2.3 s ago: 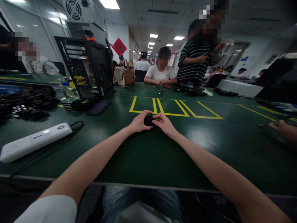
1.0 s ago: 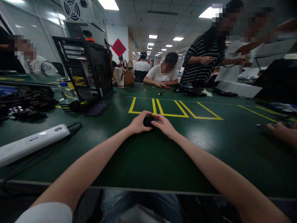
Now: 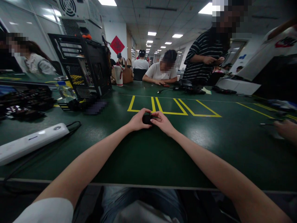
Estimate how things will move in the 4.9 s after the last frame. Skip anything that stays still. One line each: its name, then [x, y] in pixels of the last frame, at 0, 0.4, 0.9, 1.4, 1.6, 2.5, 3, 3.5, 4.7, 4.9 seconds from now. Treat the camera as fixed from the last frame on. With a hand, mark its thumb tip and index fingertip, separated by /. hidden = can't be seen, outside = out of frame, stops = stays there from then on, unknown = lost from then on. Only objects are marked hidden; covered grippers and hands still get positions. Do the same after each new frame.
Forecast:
black mouse top shell: [147, 118] [146, 118] [146, 118] [145, 117] [146, 119] [140, 171] [107, 186] [44, 153] [150, 118] [150, 119]
black mouse base: hidden hidden hidden [155, 122] [157, 122] [157, 170] [129, 179] [196, 160] [154, 119] hidden
left hand: [150, 126]/[151, 113] [151, 126]/[151, 113] [150, 125]/[151, 113] [150, 124]/[148, 113] [150, 124]/[149, 113] [141, 184]/[149, 156] [113, 194]/[124, 176] [55, 154]/[59, 141] [156, 125]/[154, 111] [155, 127]/[156, 113]
right hand: [152, 120]/[152, 115] [152, 120]/[152, 117] [152, 121]/[152, 118] [152, 125]/[153, 117] [155, 124]/[155, 116] [148, 185]/[150, 152] [118, 215]/[129, 162] [188, 159]/[188, 151] [153, 117]/[153, 115] [154, 121]/[154, 117]

